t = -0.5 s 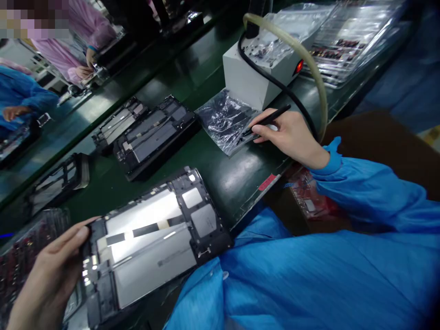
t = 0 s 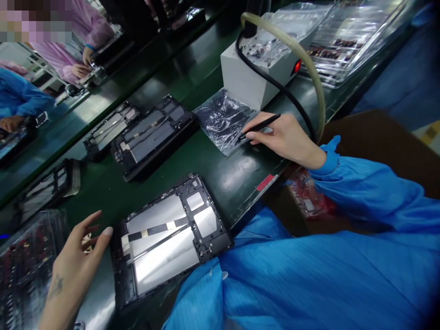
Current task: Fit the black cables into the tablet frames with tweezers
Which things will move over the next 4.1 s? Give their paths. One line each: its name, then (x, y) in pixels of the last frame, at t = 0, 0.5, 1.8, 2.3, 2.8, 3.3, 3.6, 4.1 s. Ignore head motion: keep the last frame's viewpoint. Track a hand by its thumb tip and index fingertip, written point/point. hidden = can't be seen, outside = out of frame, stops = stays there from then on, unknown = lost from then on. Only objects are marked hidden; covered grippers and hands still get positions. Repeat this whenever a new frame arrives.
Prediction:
black tablet frame with silver panels: (168, 238) (168, 238) (181, 226) (177, 245) (174, 246) (172, 248) stops
black tweezers: (258, 127) (268, 125) hidden (142, 193) (140, 197) (139, 197) stops
left hand: (112, 232)/(102, 210) (97, 221)/(99, 192) (134, 214)/(141, 208) (128, 239)/(138, 230) stops
right hand: (242, 135)/(241, 132) (251, 133)/(247, 130) unknown

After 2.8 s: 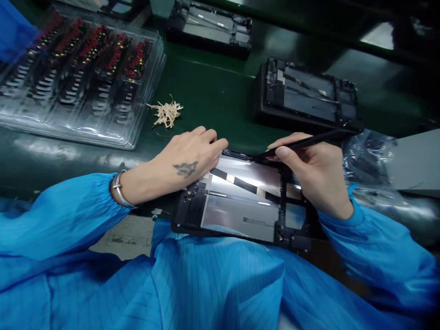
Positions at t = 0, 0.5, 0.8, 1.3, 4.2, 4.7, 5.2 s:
black tablet frame with silver panels: (242, 197) (242, 197) (242, 197) (242, 198) (272, 209) stops
black tweezers: (302, 144) (303, 143) (302, 144) (302, 143) (323, 121) (299, 141) (292, 149)
thin black flex cable: hidden hidden hidden hidden hidden (272, 130) (278, 94)
left hand: (213, 151)/(215, 152) (214, 152)/(215, 151) (212, 151)/(214, 152) (213, 152)/(214, 153) outside (262, 173)/(266, 170) (267, 127)/(256, 125)
right hand: (273, 146)/(269, 150) (274, 146)/(270, 150) (274, 147)/(269, 150) (274, 144)/(270, 148) (283, 122)/(265, 125) (274, 128)/(270, 138) (271, 113)/(268, 128)

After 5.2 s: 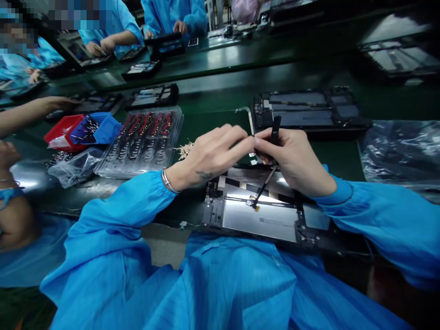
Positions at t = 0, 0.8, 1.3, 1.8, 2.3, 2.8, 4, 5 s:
black tweezers: (272, 160) (277, 158) (267, 177) (270, 176) (266, 181) (267, 178) (267, 156) (302, 124)
thin black flex cable: (250, 126) (291, 102) (257, 122) (261, 119) (256, 138) (259, 134) (255, 151) hidden
left hand: (248, 148)/(248, 147) (224, 166)/(218, 175) (200, 125)/(199, 125) (254, 132)/(248, 137) (223, 126)/(222, 132) (191, 142)/(197, 139) (274, 163)/(267, 171) (269, 135)/(264, 130)
right hand: (245, 140)/(252, 148) (281, 116)/(280, 111) (254, 133)/(252, 135) (259, 136)/(255, 139) (257, 139)/(254, 142) (258, 137)/(259, 136) (263, 128)/(252, 138) (268, 130)/(270, 140)

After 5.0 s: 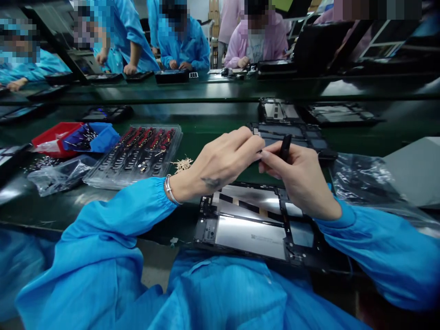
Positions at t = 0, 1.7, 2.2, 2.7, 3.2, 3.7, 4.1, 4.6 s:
black tweezers: (285, 151) (278, 156) (293, 160) (279, 175) (297, 195) stops
thin black flex cable: hidden (228, 202) (240, 172) (243, 161) (261, 194) stops
left hand: (259, 158)/(255, 153) (210, 221)/(206, 208) (252, 163)/(244, 172) (246, 163)/(251, 169) (233, 187)/(237, 183) (245, 198)/(248, 193) stops
right hand: (258, 153)/(259, 162) (256, 164)/(257, 168) (275, 143)/(260, 166) (252, 173)/(255, 178) (276, 197)/(284, 206) (281, 197)/(283, 203) stops

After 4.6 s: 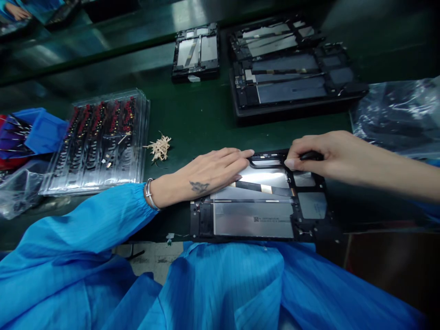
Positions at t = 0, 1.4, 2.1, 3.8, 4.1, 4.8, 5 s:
black tablet frame with silver panels: (260, 195) (257, 197) (257, 200) (256, 205) (256, 205) (260, 202) (256, 200)
black tweezers: (309, 156) (309, 157) (303, 159) (429, 209) (416, 239) (262, 274) (256, 248)
black tablet frame with silver panels: (196, 52) (196, 52) (196, 52) hidden (295, 16) (295, 70) (295, 70)
left hand: (241, 177)/(244, 169) (238, 176)/(251, 164) (242, 173)/(256, 164) unknown
right hand: (287, 163)/(288, 167) (283, 163)/(291, 167) (286, 163)/(291, 168) outside/(394, 179) (391, 216)/(373, 207) (237, 277)/(230, 253) (236, 244)/(231, 229)

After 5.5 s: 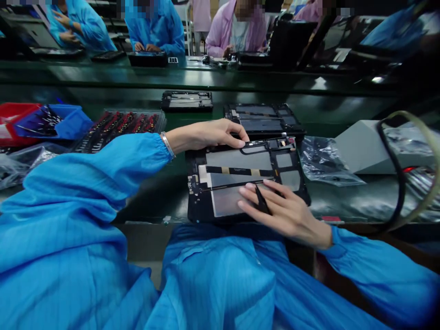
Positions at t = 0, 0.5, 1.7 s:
black tablet frame with silver panels: (247, 179) (337, 108) (308, 100)
black tweezers: (262, 200) (368, 178) (372, 150)
left hand: (245, 149)/(247, 148) (271, 131)/(245, 138) (252, 133)/(237, 133)
right hand: (253, 211)/(238, 208) (324, 156)/(335, 151) (318, 138)/(322, 120)

